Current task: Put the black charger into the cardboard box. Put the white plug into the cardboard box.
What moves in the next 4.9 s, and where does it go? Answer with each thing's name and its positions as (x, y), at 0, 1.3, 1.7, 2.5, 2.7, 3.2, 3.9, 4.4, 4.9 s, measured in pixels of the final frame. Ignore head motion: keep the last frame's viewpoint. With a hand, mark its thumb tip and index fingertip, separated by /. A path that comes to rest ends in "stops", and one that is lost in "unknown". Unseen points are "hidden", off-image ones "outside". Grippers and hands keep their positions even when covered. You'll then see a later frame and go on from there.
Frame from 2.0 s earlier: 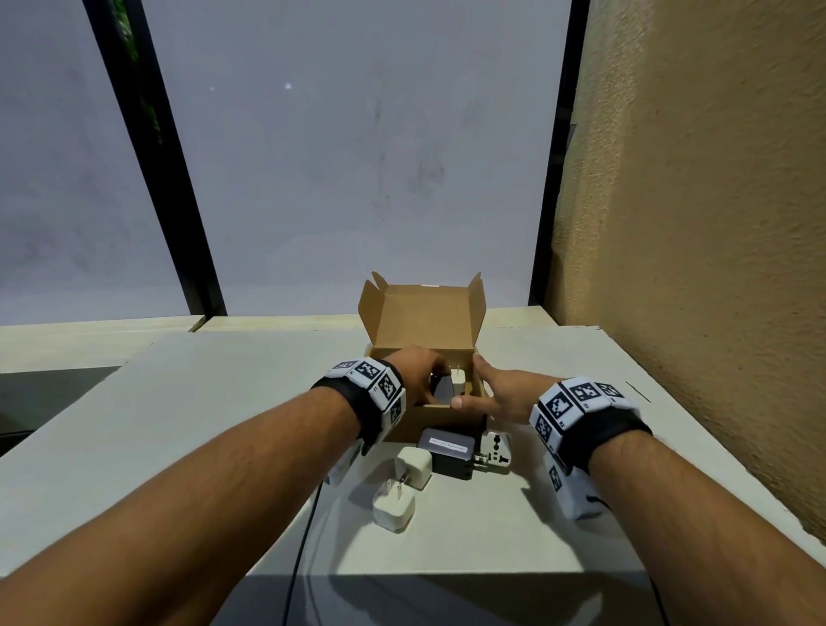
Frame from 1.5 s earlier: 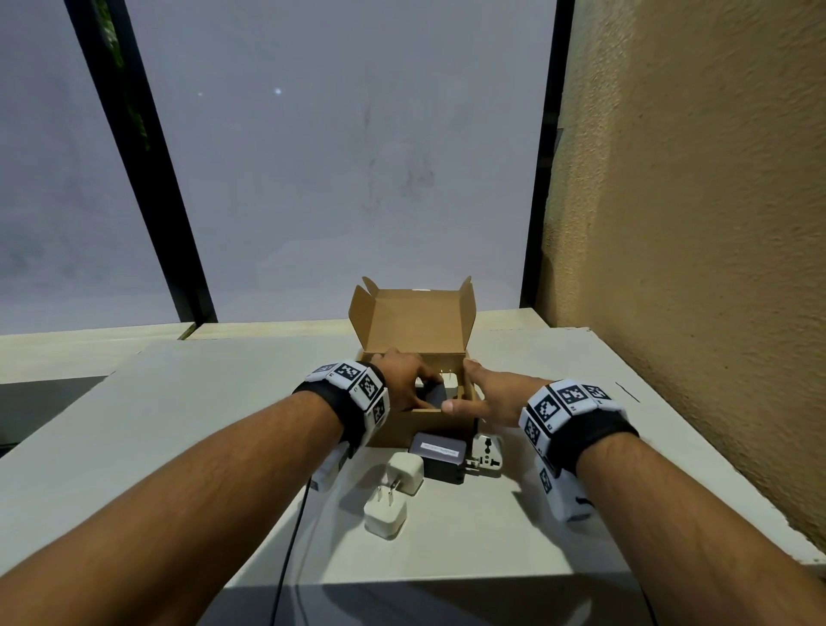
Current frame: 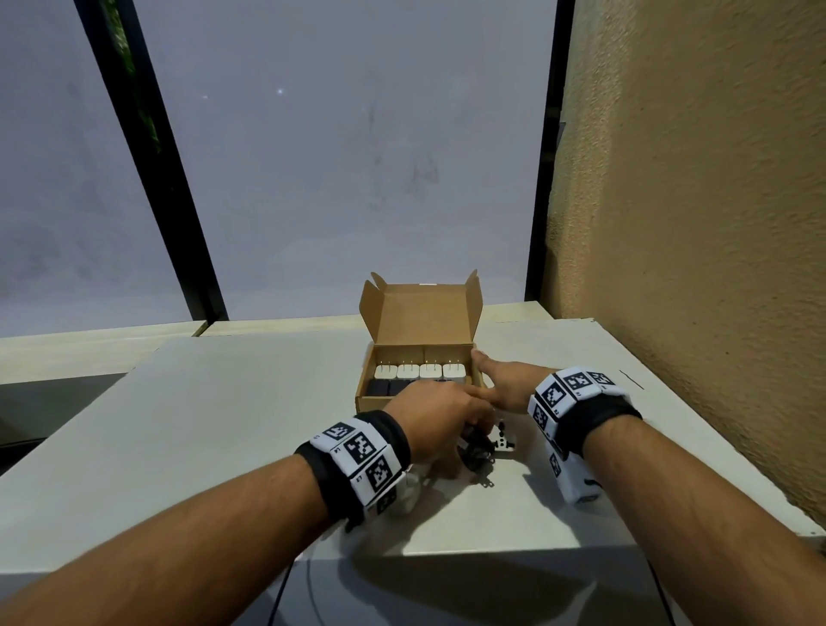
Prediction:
black charger with white label: (475, 448) (466, 375) (464, 379) (466, 379) (467, 380) (466, 380) stops
left hand: (467, 468)/(493, 424) (471, 370)/(465, 353) (462, 380)/(457, 360) (471, 378)/(467, 374) (471, 379)/(466, 374) (466, 373)/(463, 373) (449, 381)/(463, 377) (450, 366)/(464, 362) (426, 436)/(412, 408)

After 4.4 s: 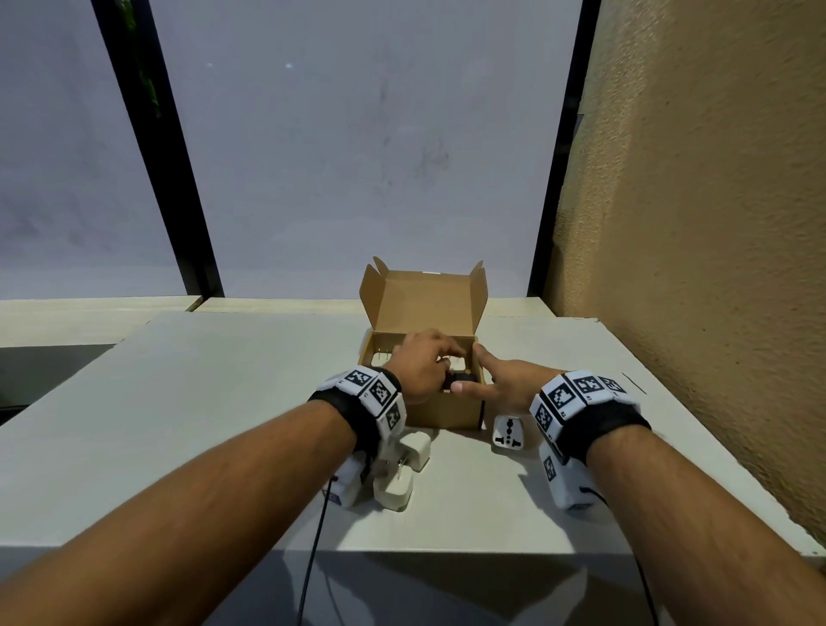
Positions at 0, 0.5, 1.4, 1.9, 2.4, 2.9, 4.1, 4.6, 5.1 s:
white plug adapter: (394, 487) (394, 487) (372, 344) (387, 337) (384, 351) (389, 343) (384, 353) (384, 354) (377, 355)
left hand: (451, 358)/(466, 354) (424, 430)/(410, 399) (399, 349)/(369, 319) (403, 342)/(398, 321) (396, 362)/(383, 344) (392, 354)/(393, 334) (385, 345)/(388, 336) (381, 351)/(388, 333) (424, 436)/(433, 405)

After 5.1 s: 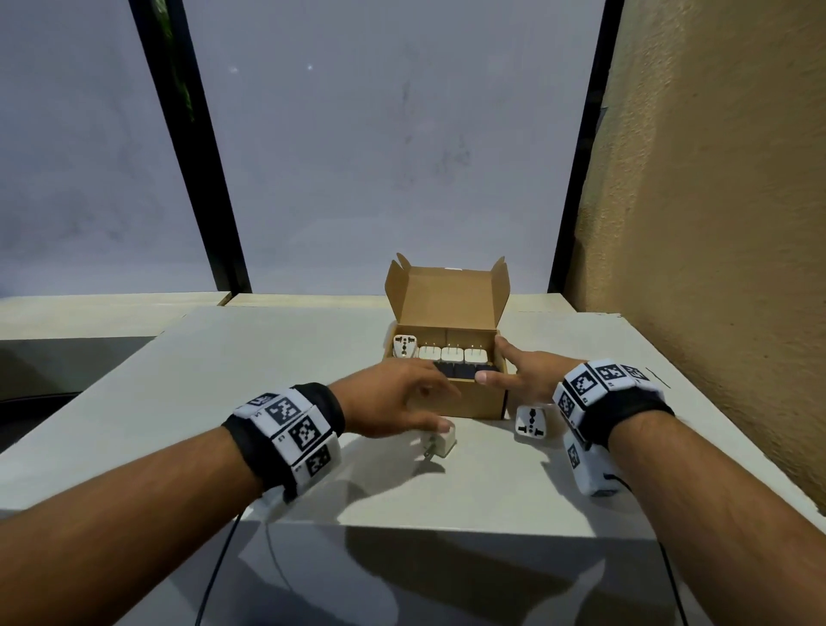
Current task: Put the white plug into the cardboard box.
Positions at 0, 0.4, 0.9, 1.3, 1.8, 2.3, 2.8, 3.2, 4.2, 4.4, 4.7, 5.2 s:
white plug adapter: (440, 441) (435, 433) (431, 439) (422, 431) (425, 427) (441, 359) (432, 343) stops
white plug adapter: (530, 422) (530, 422) (530, 422) (530, 422) (530, 422) (530, 422) (530, 422) (530, 422) (530, 422) (530, 422) (533, 429) (469, 342)
left hand: (450, 422)/(458, 394) (453, 444)/(451, 424) (439, 457)/(461, 427) (433, 437)/(443, 414) (441, 446)/(429, 404) (448, 383)/(446, 334) (416, 339)/(437, 327) (425, 349)/(430, 336) (426, 345)/(418, 315) (418, 354)/(407, 326) (416, 346)/(411, 323) (460, 343)/(451, 323)
right hand: (476, 373)/(501, 337) (476, 372)/(502, 337) (477, 372)/(502, 337) (479, 373)/(502, 337) (477, 370)/(499, 334) (489, 379)/(498, 333) (481, 374)/(495, 332) (482, 375)/(497, 332) (491, 392)/(498, 346) (514, 416)/(516, 395) (532, 428)/(521, 410) (473, 349)/(458, 329)

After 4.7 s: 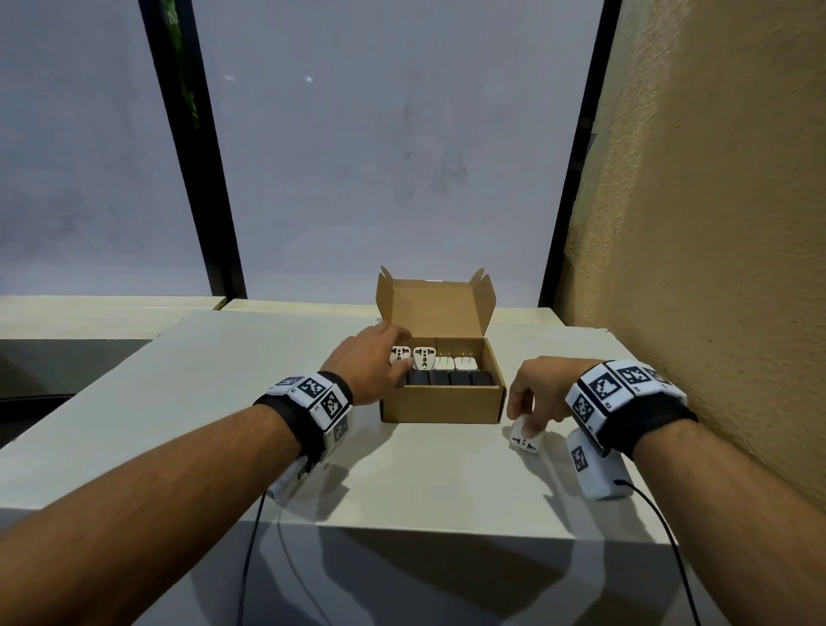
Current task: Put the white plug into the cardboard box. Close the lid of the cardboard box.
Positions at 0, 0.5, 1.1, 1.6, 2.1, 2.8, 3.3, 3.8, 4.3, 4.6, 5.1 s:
white plug adapter: (525, 436) (466, 352) (452, 333) (449, 359) (446, 359) (446, 359) (446, 359) hidden hidden hidden hidden
cardboard box with hinged lid: (440, 368) (440, 368) (440, 368) (440, 368) (442, 367) (442, 358) (443, 357) (442, 382) (440, 384) stops
left hand: (414, 354)/(409, 332) (458, 353)/(449, 333) (446, 331)/(451, 317) (441, 354)/(444, 349) (406, 304)/(411, 285) (374, 333)/(369, 309) (348, 329)/(382, 299) (343, 371)/(388, 371) (353, 383)/(387, 386) (385, 404)/(372, 391) (390, 411)/(371, 383)
right hand: (524, 435)/(514, 419) (469, 359)/(455, 339) (471, 377)/(482, 338) (476, 382)/(486, 353) (496, 305)/(510, 295) (512, 349)/(490, 320) (541, 320)/(510, 296) (525, 361)/(492, 372) (516, 380)/(487, 388) (495, 407)/(489, 385) (493, 417)/(487, 382)

